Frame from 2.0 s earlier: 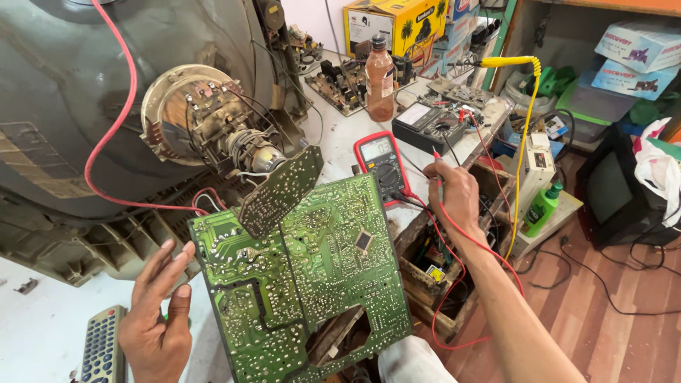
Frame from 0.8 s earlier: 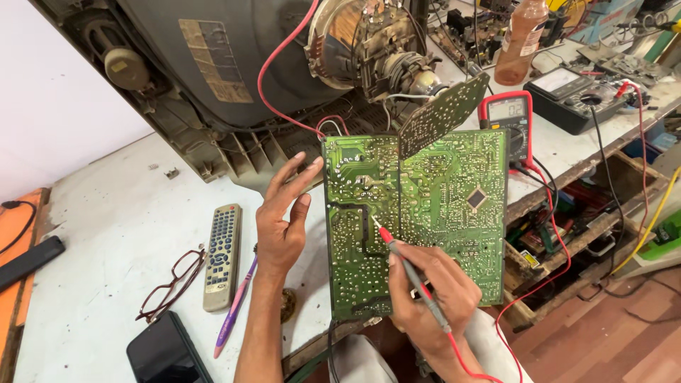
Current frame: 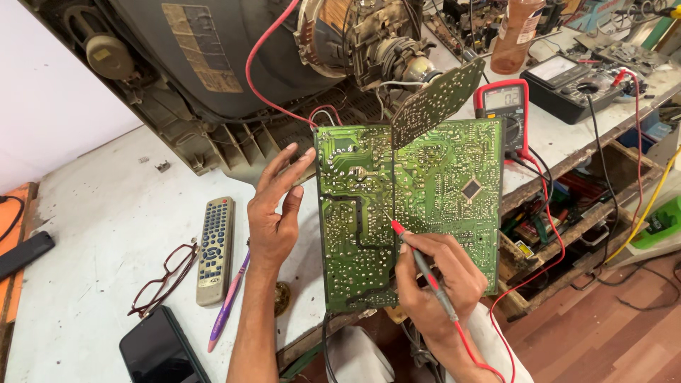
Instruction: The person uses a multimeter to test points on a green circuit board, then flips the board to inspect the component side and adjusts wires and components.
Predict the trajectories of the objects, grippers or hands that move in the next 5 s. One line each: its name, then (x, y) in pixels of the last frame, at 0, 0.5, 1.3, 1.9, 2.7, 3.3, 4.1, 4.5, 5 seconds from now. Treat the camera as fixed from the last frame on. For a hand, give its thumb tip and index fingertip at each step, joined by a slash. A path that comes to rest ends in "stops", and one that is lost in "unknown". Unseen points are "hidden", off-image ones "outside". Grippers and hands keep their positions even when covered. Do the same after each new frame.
red and grey multimeter probe: (425, 270) (429, 270) (425, 265) (428, 266) (428, 263) (427, 263) (425, 263) (424, 266) (398, 253)
right hand: (408, 244)/(409, 233) (413, 244)/(416, 235) (411, 243)/(415, 234) (411, 242)/(416, 233) (412, 241)/(416, 232) (411, 240)/(416, 232) (410, 242)/(415, 232) (409, 240)/(412, 230) (379, 232)/(382, 221)

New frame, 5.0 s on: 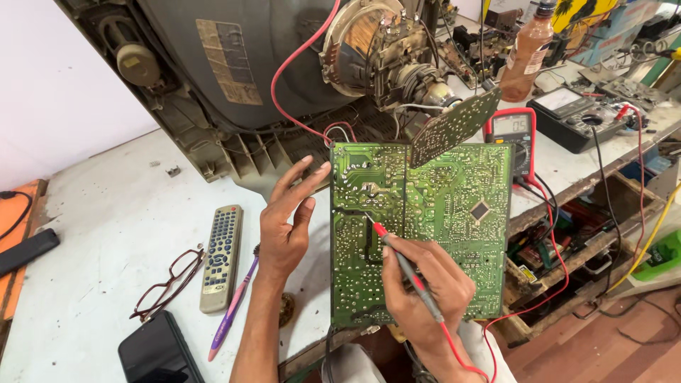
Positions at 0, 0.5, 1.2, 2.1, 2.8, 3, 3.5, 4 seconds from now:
red and grey multimeter probe: (409, 270) (395, 268) (383, 262) (385, 259) stops
right hand: (390, 248)/(394, 237) (378, 248)/(381, 234) (367, 245)/(370, 230) (370, 241)/(376, 227) stops

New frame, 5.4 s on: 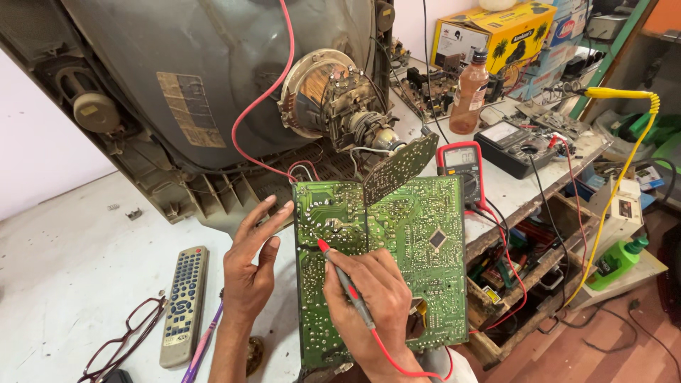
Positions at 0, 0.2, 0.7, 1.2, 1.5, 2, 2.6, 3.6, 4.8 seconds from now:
red and grey multimeter probe: (346, 282) (345, 283) (353, 280) (354, 281) (359, 279) (358, 278) (367, 275) (366, 278) (457, 330)
right hand: (330, 267)/(333, 251) (329, 269)/(332, 251) (337, 264)/(338, 249) (338, 264)/(339, 249) (343, 262)/(345, 248) (343, 262)/(346, 248) (354, 261)/(356, 246) (352, 263)/(354, 246) (433, 302)/(439, 290)

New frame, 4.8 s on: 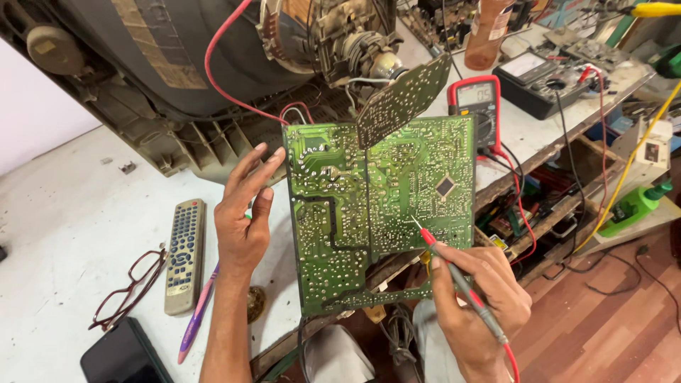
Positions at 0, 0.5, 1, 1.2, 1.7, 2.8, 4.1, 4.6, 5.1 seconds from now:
red and grey multimeter probe: (463, 284) (446, 281) (443, 259) (441, 249) (440, 264) (422, 273) (442, 308) (542, 241) (537, 214)
right hand: (438, 256)/(445, 242) (415, 250)/(425, 244) (414, 231)/(412, 223) (409, 228)/(412, 215) (412, 238)/(416, 232) (400, 240)/(410, 235) (429, 286)/(428, 280) (511, 218)/(512, 216) (528, 209)/(524, 197)

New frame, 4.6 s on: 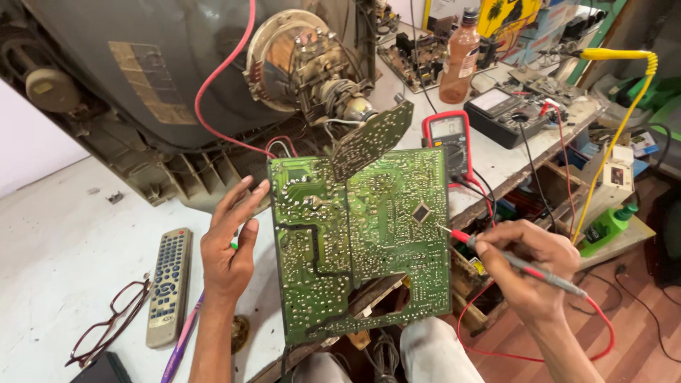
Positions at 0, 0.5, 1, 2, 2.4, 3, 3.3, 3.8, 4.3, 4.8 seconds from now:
red and grey multimeter probe: (516, 263) (512, 236) (476, 210) (463, 295) stops
left hand: (256, 218)/(263, 190) (247, 214)/(252, 189) (239, 211)/(242, 191) outside/(262, 356) outside/(256, 360) (266, 326)/(247, 283) (251, 202)/(240, 174) (273, 164)/(273, 153) (267, 171)/(262, 157) (267, 183)/(257, 160)
right hand: (486, 242)/(487, 240) (504, 231)/(499, 220) (464, 205)/(454, 211) outside/(343, 342) outside/(344, 339) (449, 318)/(434, 300) (461, 199)/(464, 176) (451, 199)/(449, 183) stops

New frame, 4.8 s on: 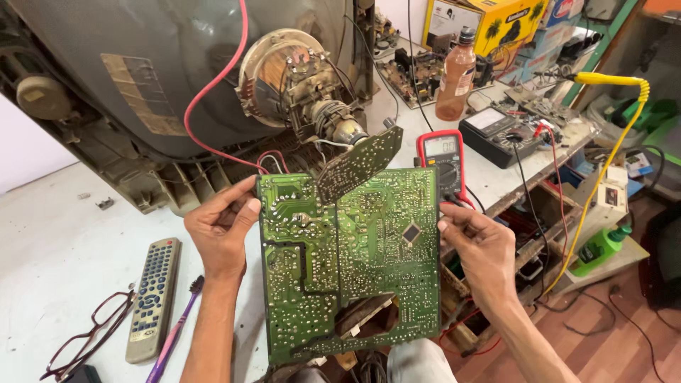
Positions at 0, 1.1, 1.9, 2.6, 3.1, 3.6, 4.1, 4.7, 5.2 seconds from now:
large green main circuit board: (350, 264) (358, 269) (396, 283) (367, 282) (358, 271) (356, 274) (353, 267) (348, 264) (357, 263)
left hand: (259, 203)/(249, 179) (259, 218)/(255, 192) (196, 356)/(196, 361) (274, 376)/(282, 366) (272, 352)/(281, 347) (256, 346)/(264, 345) (293, 337)/(273, 316) (326, 336)/(307, 315) (243, 277)/(248, 280)
right hand: (443, 224)/(442, 206) (446, 239)/(444, 217) (506, 242)/(517, 232) (440, 268)/(451, 274) (470, 275)/(456, 278) (350, 354)/(346, 368) (410, 345)/(424, 349) (422, 245)/(423, 235) (380, 270)/(396, 242)

